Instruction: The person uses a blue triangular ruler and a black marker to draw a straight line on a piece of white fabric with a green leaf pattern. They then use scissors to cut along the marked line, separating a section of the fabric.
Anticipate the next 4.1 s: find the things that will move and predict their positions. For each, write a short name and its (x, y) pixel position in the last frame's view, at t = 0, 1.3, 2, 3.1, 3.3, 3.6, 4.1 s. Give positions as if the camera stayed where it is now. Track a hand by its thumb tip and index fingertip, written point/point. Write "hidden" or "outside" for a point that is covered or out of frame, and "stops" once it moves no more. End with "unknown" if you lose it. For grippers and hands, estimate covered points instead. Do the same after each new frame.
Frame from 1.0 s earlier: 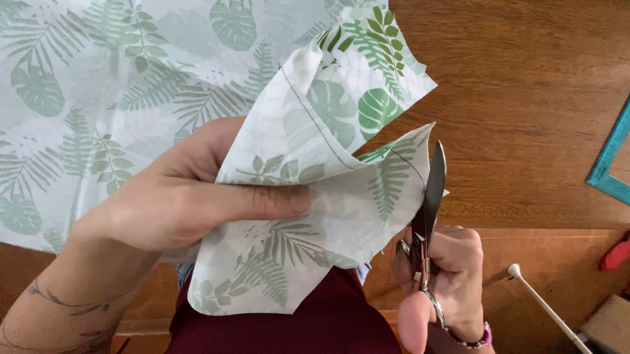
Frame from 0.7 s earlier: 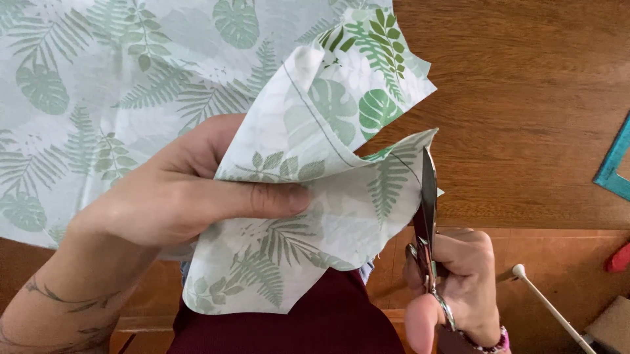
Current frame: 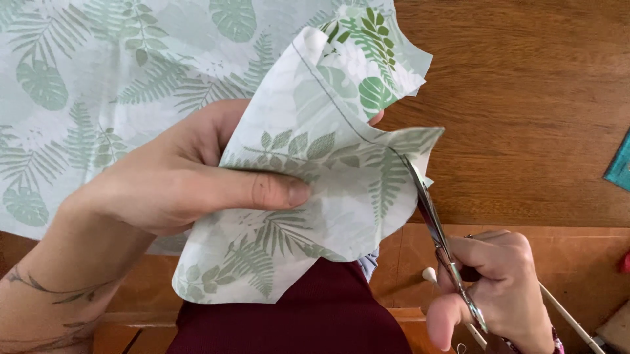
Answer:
white fabric with green leaf pattern: (256, 128) (263, 124) (256, 113) (309, 67) (355, 26) (409, 55) (412, 57)
metal scissors: (439, 241) (417, 238) (420, 232) (433, 227) (444, 222) (463, 229) (465, 213)
left hand: (300, 196)/(329, 158) (334, 158)/(269, 171) (347, 148)/(273, 159) (400, 113)/(315, 130) (456, 79)/(417, 92) (494, 130)/(452, 119) (490, 132)/(439, 121)
right hand: (437, 334)/(464, 292) (422, 334)/(422, 277) (412, 324)/(424, 283) (408, 310)/(447, 276) (411, 300)/(444, 275) (454, 317)/(438, 266) (452, 300)/(443, 257)

